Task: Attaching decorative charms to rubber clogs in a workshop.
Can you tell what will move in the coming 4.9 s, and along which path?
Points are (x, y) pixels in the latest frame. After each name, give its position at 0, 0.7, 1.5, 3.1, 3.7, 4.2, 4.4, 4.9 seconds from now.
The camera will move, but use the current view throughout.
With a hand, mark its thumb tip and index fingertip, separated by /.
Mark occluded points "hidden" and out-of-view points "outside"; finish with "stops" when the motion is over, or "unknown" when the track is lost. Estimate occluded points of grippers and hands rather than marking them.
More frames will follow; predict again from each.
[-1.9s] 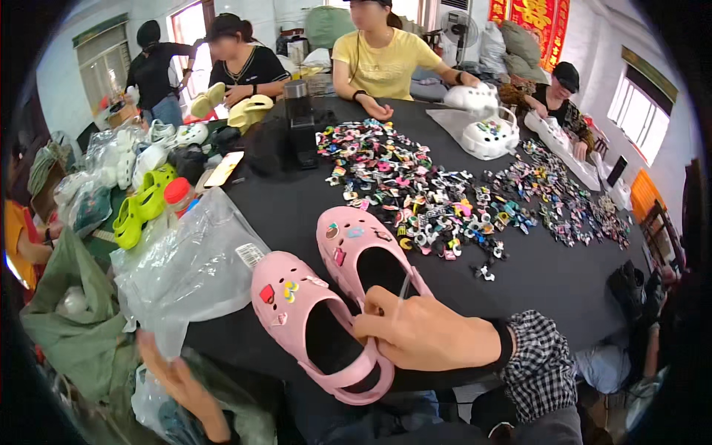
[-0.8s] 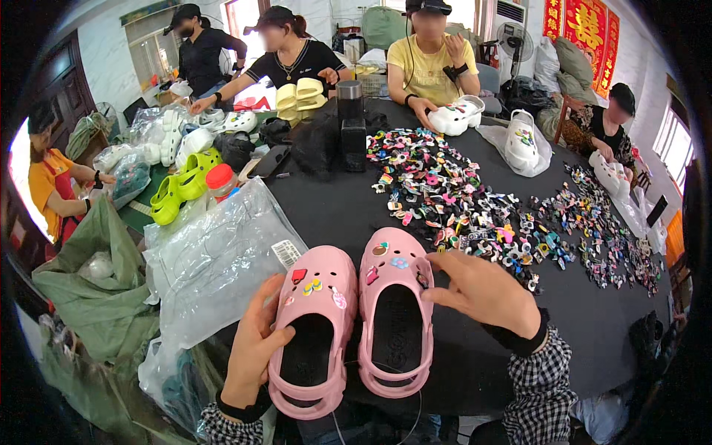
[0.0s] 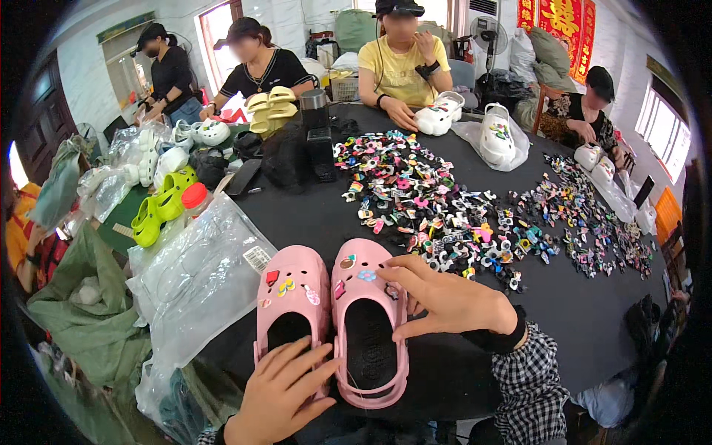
pink rubber clog with red charm: (293, 317) (286, 322) (301, 295) (294, 324) (295, 326) (298, 325) (296, 325) (297, 332)
blue flower charm: (366, 275) (366, 275) (366, 275) (366, 275) (371, 284) (394, 293) (391, 290) (382, 283)
yellow flip-flop charm: (286, 286) (286, 286) (286, 286) (286, 286) (286, 286) (286, 286) (286, 286) (315, 317)
left hand: (333, 398)/(338, 361) (359, 418)/(361, 387) (318, 359)/(326, 341) (282, 312)/(300, 295) (301, 336)/(306, 315) (312, 342)/(313, 323) (312, 347)/(316, 327) (322, 357)/(330, 343)
right hand: (397, 338)/(386, 273) (386, 347)/(383, 283) (373, 340)/(374, 287) (377, 339)/(371, 274) (380, 338)/(373, 276) (383, 321)/(387, 289) (382, 291)/(370, 277) (330, 325)/(312, 310)

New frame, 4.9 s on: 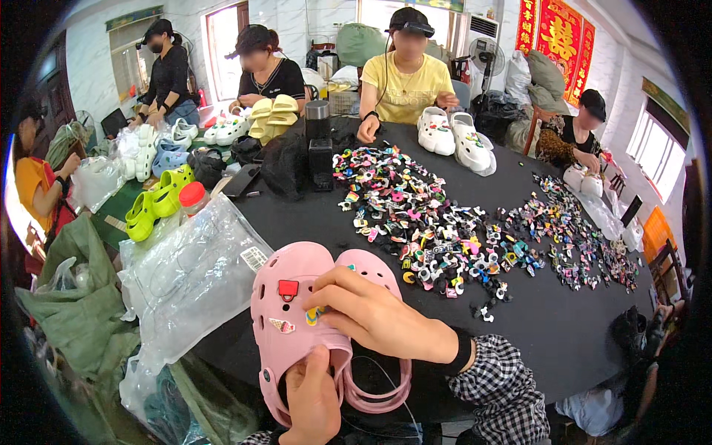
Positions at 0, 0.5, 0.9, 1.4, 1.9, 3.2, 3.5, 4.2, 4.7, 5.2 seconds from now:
pink rubber clog with red charm: (296, 327) (298, 322) (291, 323) (284, 321) (284, 320) (291, 324) (285, 320) (278, 319) stops
yellow flip-flop charm: (313, 315) (337, 276) hidden hidden hidden hidden hidden hidden hidden hidden
left hand: (319, 353)/(327, 339) (307, 344)/(312, 327) (298, 357)/(312, 338) (291, 358)/(299, 338) (298, 375)/(282, 349) (301, 381)/(304, 365) (297, 377)/(284, 357) (287, 373)/(279, 354) (289, 373)/(276, 356) (291, 366)/(276, 346)
right hand: (329, 321)/(312, 305) (348, 286)/(354, 270) (430, 233)/(425, 229) (519, 237)/(515, 237) (516, 249)/(518, 245) (527, 241)/(525, 234) (521, 248)/(520, 240) (524, 245)/(527, 238) (520, 249)/(526, 243) (529, 241)/(527, 231)

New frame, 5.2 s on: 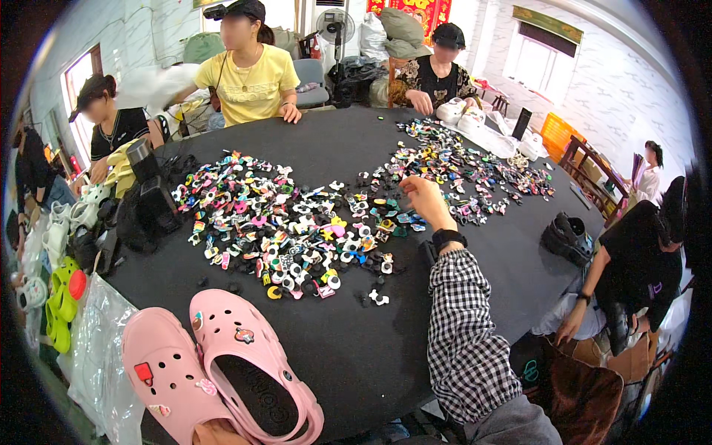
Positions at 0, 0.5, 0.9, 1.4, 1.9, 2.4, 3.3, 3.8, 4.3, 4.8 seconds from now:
pink rubber clog with red charm: (176, 386) (176, 386) (175, 386) (188, 388) (187, 389) (203, 385) (208, 391) (208, 391) (210, 391) (188, 390)
teal T-shirt charm: hidden hidden hidden (355, 162) (234, 293) (211, 357) (196, 399) (194, 401) (200, 395) (145, 371)
left hand: (212, 427)/(190, 413) (216, 431)/(191, 420) (217, 434)/(193, 422) (208, 422)/(192, 396) (195, 422)/(191, 401) (220, 407)/(210, 390) (252, 410)/(235, 390) (248, 411)/(234, 389) (251, 412)/(240, 392) (189, 403)/(195, 389)
right hand: (408, 195)/(401, 186) (403, 201)/(397, 194) (408, 196)/(404, 185) (357, 174)/(351, 159) (238, 288)/(227, 288) (224, 360)/(204, 348) (213, 393)/(198, 380) (213, 396)/(204, 374) (205, 394)/(164, 306) (210, 300)/(202, 285)

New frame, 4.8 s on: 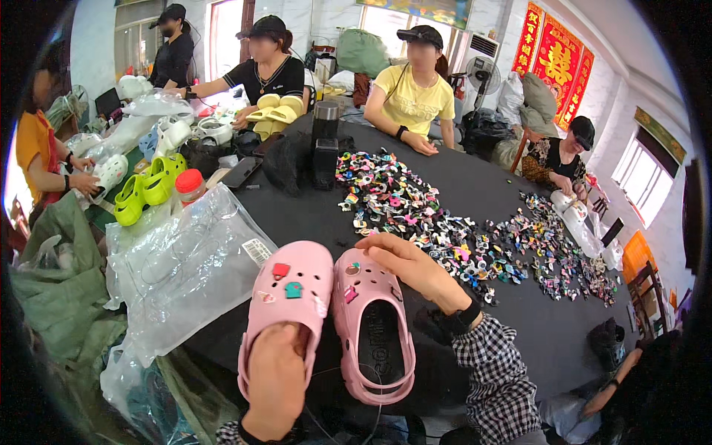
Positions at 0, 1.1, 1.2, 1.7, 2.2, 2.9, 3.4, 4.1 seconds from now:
left hand: (288, 331)/(296, 323) (388, 319)/(382, 288) (388, 315)/(386, 288) (382, 319)/(379, 292) (391, 323)/(380, 291) (394, 329)/(389, 301) (389, 325)/(390, 298) (386, 330)/(388, 301)
right hand: (369, 257)/(359, 243) (374, 272)/(365, 268) (374, 271)/(365, 266) (375, 278)/(366, 277) (371, 286)/(354, 256) (370, 292)/(348, 252) (370, 287)/(359, 252) (416, 270)/(405, 247)

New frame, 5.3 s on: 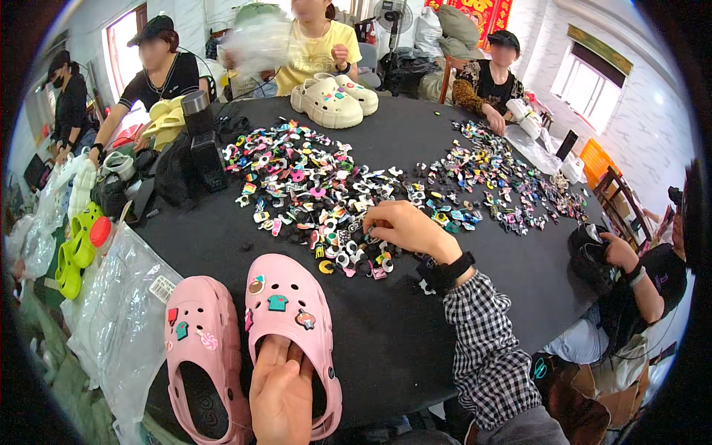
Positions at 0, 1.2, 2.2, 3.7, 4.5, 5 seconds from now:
left hand: (292, 366)/(291, 327) (297, 365)/(289, 320) (296, 345)/(290, 308) (280, 344)/(293, 334) (297, 337)/(295, 307) (291, 340)/(297, 316)
right hand: (374, 232)/(371, 229) (381, 230)/(374, 226) (385, 221)/(379, 214) (377, 237)/(370, 227) (377, 250)/(371, 240) (377, 237)/(377, 231)

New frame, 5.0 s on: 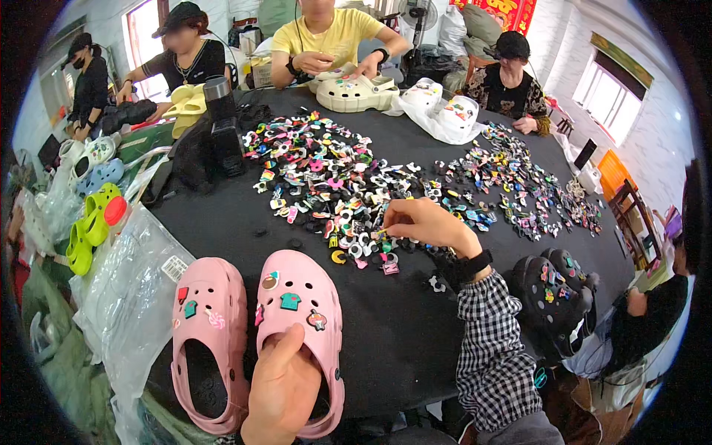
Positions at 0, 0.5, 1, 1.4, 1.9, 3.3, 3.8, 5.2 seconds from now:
left hand: (298, 326)/(306, 304) (300, 330)/(310, 305) (301, 325)/(303, 299) (298, 327)/(303, 301) (292, 326)/(305, 307) (269, 344)/(289, 333) (264, 352)/(286, 329) (326, 383)/(318, 374)
right hand: (391, 231)/(391, 225) (399, 233)/(390, 223) (394, 251)/(384, 243) (389, 239)/(388, 231) (396, 238)/(397, 230) (374, 253)/(372, 240) (378, 233)/(373, 225) (442, 161)/(438, 159)

